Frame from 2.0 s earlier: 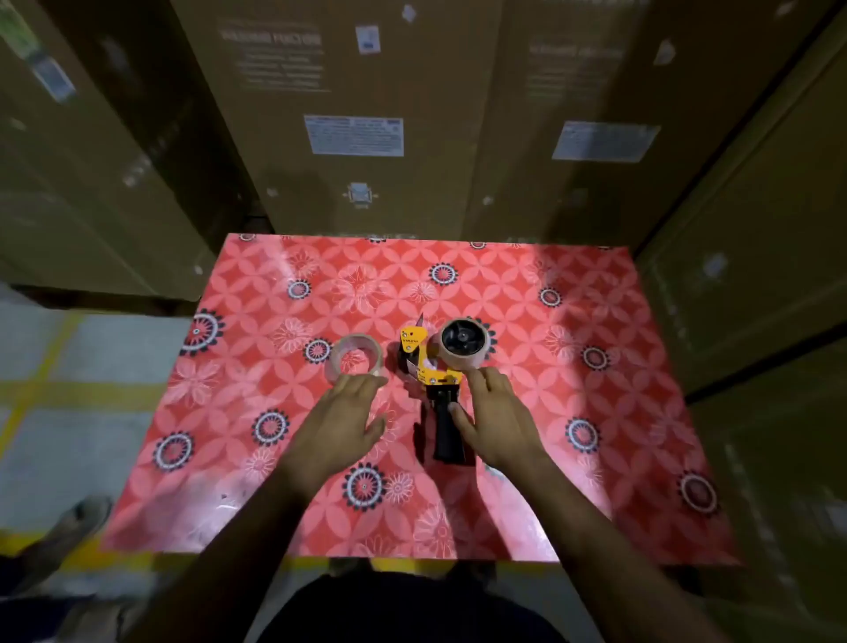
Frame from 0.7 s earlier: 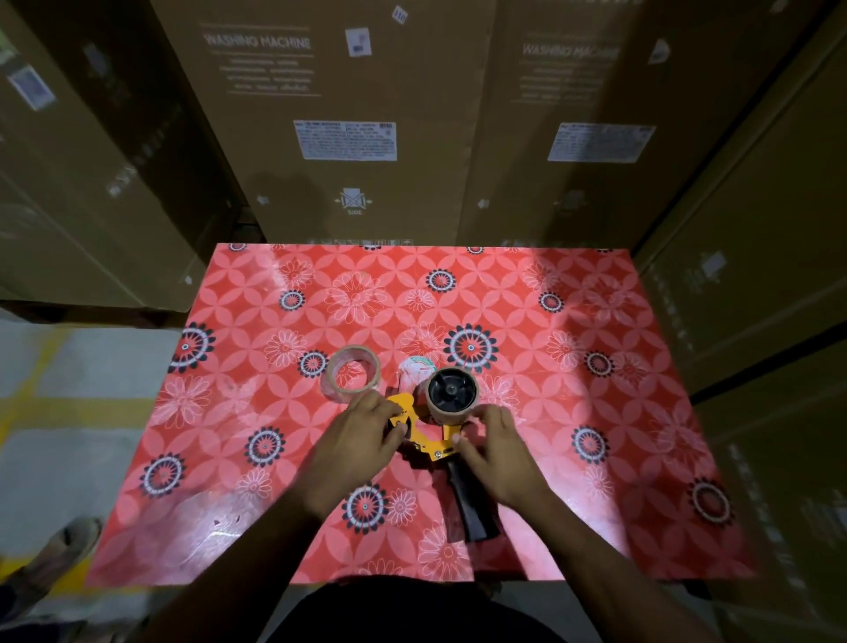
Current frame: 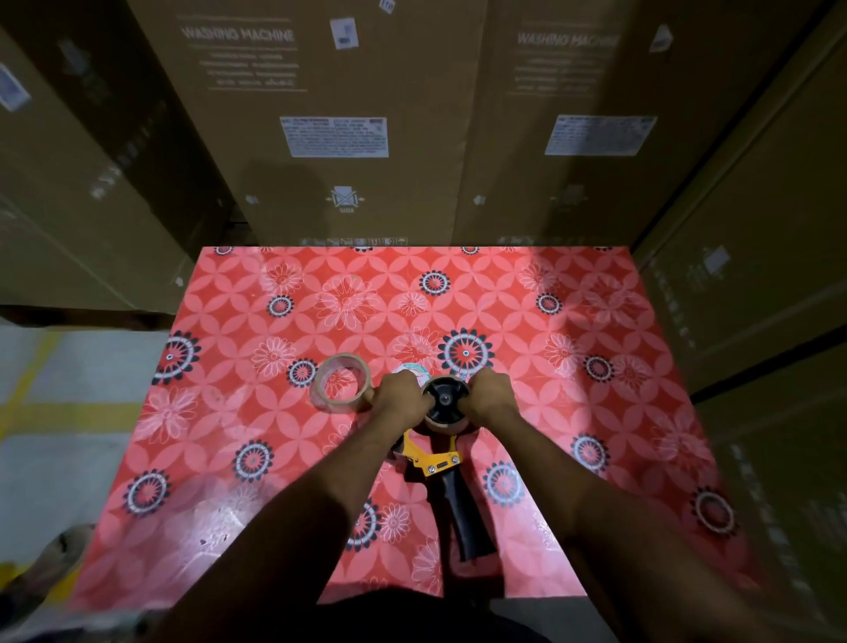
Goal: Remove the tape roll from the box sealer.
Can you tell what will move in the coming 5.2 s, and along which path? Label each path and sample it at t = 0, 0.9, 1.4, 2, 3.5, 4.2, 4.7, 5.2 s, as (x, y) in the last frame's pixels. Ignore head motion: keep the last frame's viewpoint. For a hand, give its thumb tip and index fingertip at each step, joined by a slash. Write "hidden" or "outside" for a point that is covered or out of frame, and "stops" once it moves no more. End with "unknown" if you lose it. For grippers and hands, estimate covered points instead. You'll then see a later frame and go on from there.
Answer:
left hand: (424, 397)/(411, 407) (420, 363)/(415, 390) (418, 342)/(427, 391) (415, 343)/(429, 396) (414, 344)/(440, 407) (410, 346)/(428, 401) (417, 346)/(433, 405) (414, 347)/(442, 412)
right hand: (468, 404)/(474, 400) (425, 435)/(459, 385) (425, 427)/(453, 381) (424, 429)/(455, 374) (434, 419)/(453, 374) (433, 422)/(456, 376) (431, 425)/(450, 374) (435, 423)/(452, 368)

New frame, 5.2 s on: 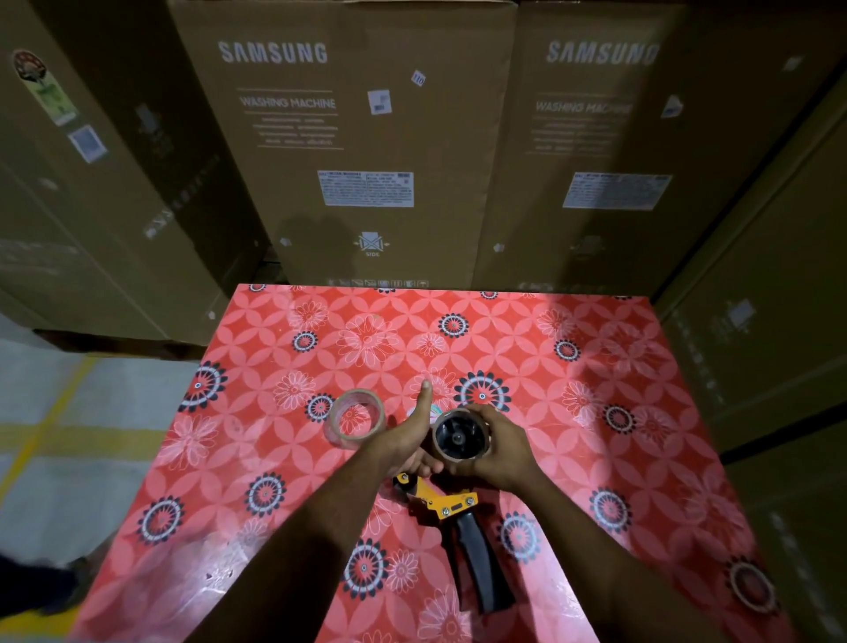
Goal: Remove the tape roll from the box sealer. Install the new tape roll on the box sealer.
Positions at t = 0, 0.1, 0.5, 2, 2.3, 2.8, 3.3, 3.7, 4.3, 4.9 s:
yellow and black tape dispenser: (451, 502) (450, 502) (449, 502) (452, 502) (453, 501) (452, 500) (452, 500) (452, 501) (455, 492) (461, 485)
brownish tape roll: (461, 437) (458, 437) (456, 436) (459, 437) (460, 436) (459, 435) (459, 430) (460, 432) (488, 399) (548, 411)
left hand: (429, 386)/(454, 454) (428, 384)/(455, 454) (426, 382)/(438, 429) (431, 384)/(460, 452) (435, 386)/(456, 452) (425, 382)/(453, 440) (430, 382)/(457, 443) (428, 383)/(456, 444) (459, 420)/(440, 403) (463, 493)/(445, 472)
right hand: (447, 465)/(466, 410) (441, 472)/(466, 411) (440, 463)/(463, 408) (452, 466)/(464, 407) (454, 464)/(463, 405) (444, 463)/(467, 404) (441, 457)/(474, 409) (442, 459)/(472, 406) (470, 425)/(496, 364) (530, 432)/(561, 396)

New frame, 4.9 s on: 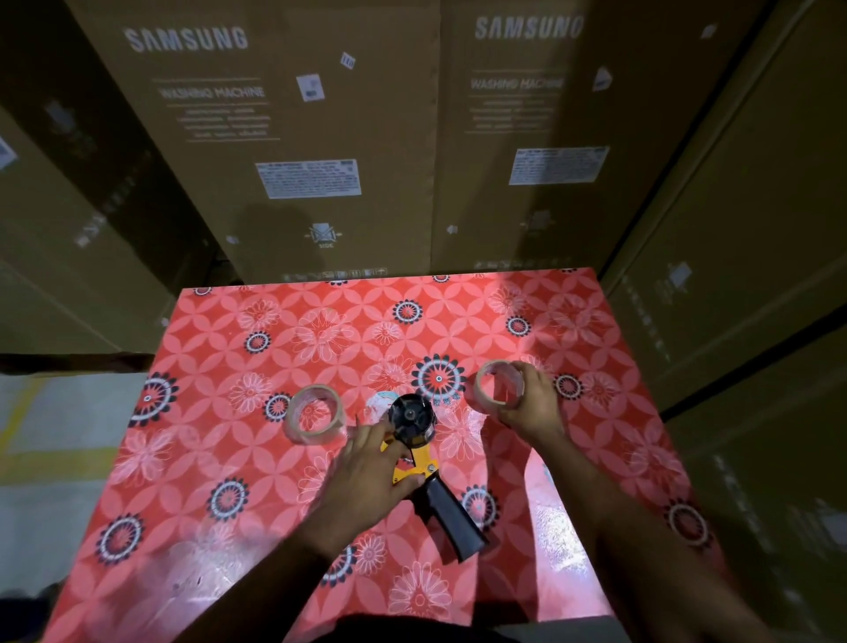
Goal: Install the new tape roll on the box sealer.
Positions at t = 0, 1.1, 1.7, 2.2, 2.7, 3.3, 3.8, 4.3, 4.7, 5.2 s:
yellow and black tape dispenser: (421, 467) (384, 457) (377, 480) stops
clear tape roll: (314, 414) (314, 414) (326, 422) (337, 420) (348, 427) (343, 438) (353, 441) (351, 434) (360, 436) (364, 448)
left hand: (421, 475)/(405, 456) (351, 452)/(351, 418) (307, 421)/(298, 401) (317, 419)/(320, 402) (330, 429)/(330, 404) (332, 430)/(327, 417) (333, 436)/(330, 419) (333, 432)/(334, 422) (351, 452)/(338, 405) (352, 459)/(345, 416)
right hand: (484, 409)/(512, 371) (389, 450)/(403, 416) (354, 429)/(337, 403) (334, 416)/(326, 395) (349, 420)/(339, 403) (344, 430)/(330, 412) (348, 438)/(338, 426) (350, 428)/(341, 415) (355, 423)/(348, 409) (359, 420)/(346, 417)

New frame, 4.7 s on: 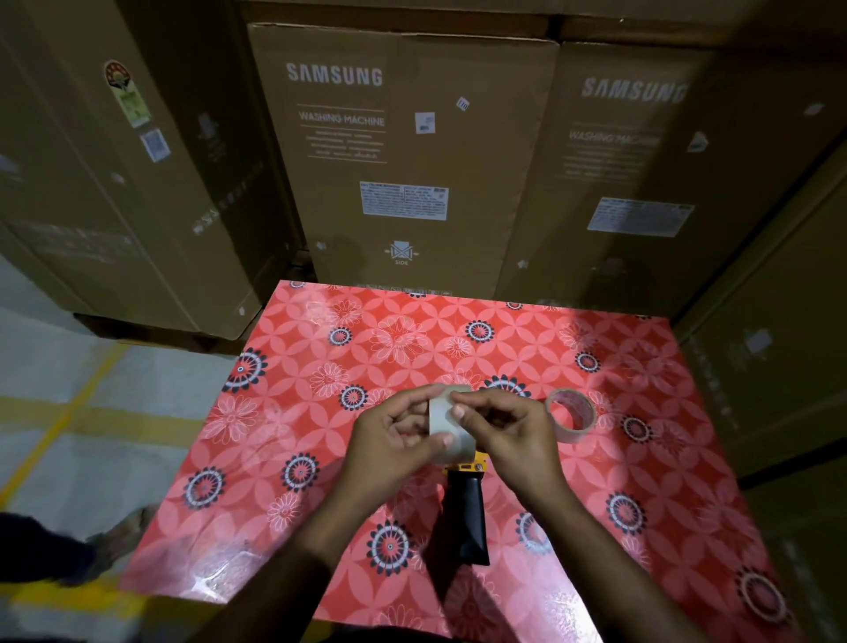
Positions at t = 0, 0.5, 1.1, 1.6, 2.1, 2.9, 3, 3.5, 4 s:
clear tape roll: (451, 426) (455, 438) (453, 439) (448, 440) (433, 429) (446, 417) (443, 422) (446, 413) (451, 400)
left hand: (449, 435)/(441, 391) (448, 443)/(447, 402) (450, 449)/(445, 402) (443, 443)/(435, 407) (417, 415)/(420, 422) (410, 416)/(412, 421) (404, 413)/(404, 422) (389, 396)/(391, 405) (383, 397)/(385, 398)
right hand: (455, 410)/(452, 396) (459, 408)/(451, 401) (459, 403)/(447, 398) (448, 401)/(439, 405) (425, 449)/(434, 427) (427, 436)/(462, 445) (429, 442)/(466, 447) (433, 436)/(467, 439) (438, 434)/(458, 433)

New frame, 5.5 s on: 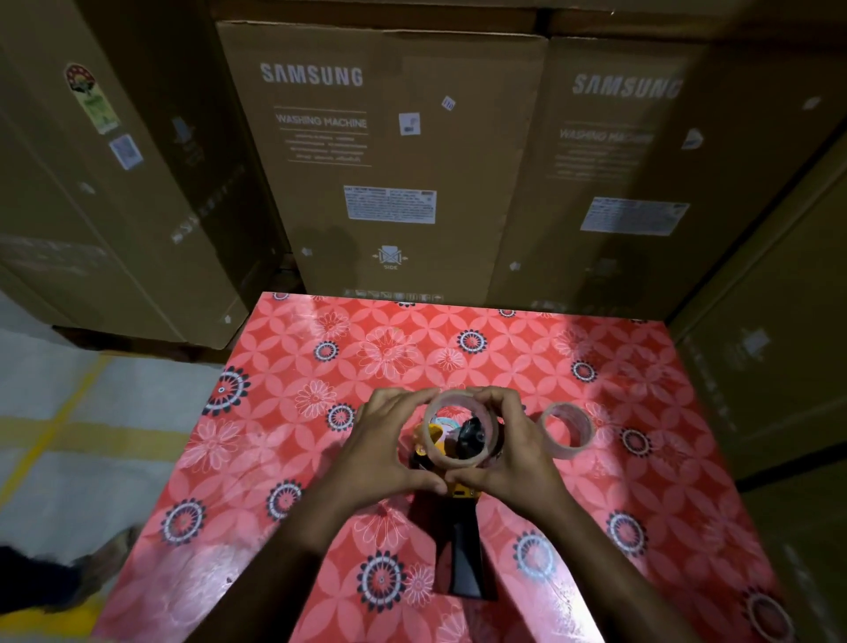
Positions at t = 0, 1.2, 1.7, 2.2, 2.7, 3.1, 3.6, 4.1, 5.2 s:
clear tape roll: (459, 430) (487, 431) (481, 429) (483, 435) (477, 434) (478, 434) (479, 436) (478, 445) (480, 446)
left hand: (450, 490)/(439, 388) (478, 462)/(474, 407) (470, 460)/(464, 408) (478, 466)/(467, 403) (467, 447)/(460, 403) (471, 450)/(460, 406) (478, 454)/(467, 406) (409, 512)/(414, 466) (404, 490)/(425, 463)
right hand: (442, 475)/(471, 398) (481, 462)/(495, 413) (481, 455)/(486, 414) (474, 468)/(492, 408) (478, 448)/(494, 409) (479, 449)/(495, 409) (479, 451)/(493, 411) (458, 504)/(464, 451) (455, 532)/(478, 471)

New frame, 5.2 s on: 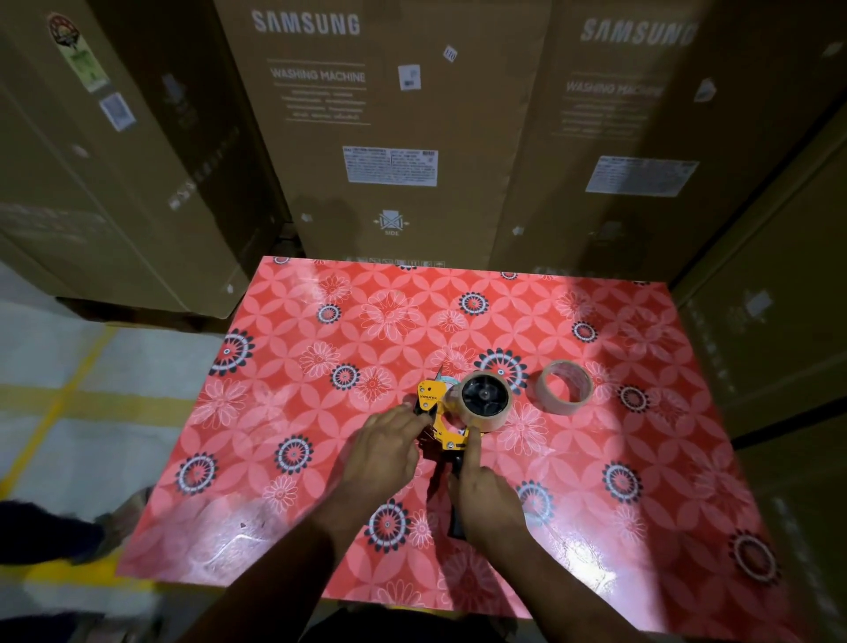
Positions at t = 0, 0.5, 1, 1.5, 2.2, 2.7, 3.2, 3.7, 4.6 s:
left hand: (408, 441)/(429, 417) (395, 449)/(407, 431) (452, 416)/(459, 393) (464, 415)/(451, 409) (424, 434)/(418, 421) (415, 440)/(411, 439) (394, 439)/(386, 440) (394, 432)/(386, 429) (391, 436)/(385, 432)
right hand: (457, 480)/(480, 424) (458, 471)/(483, 418) (457, 466)/(485, 418) (457, 465)/(488, 419) (460, 462)/(481, 418) (457, 463)/(472, 413) (481, 466)/(477, 415) (462, 460)/(474, 406) (438, 435)/(445, 413)

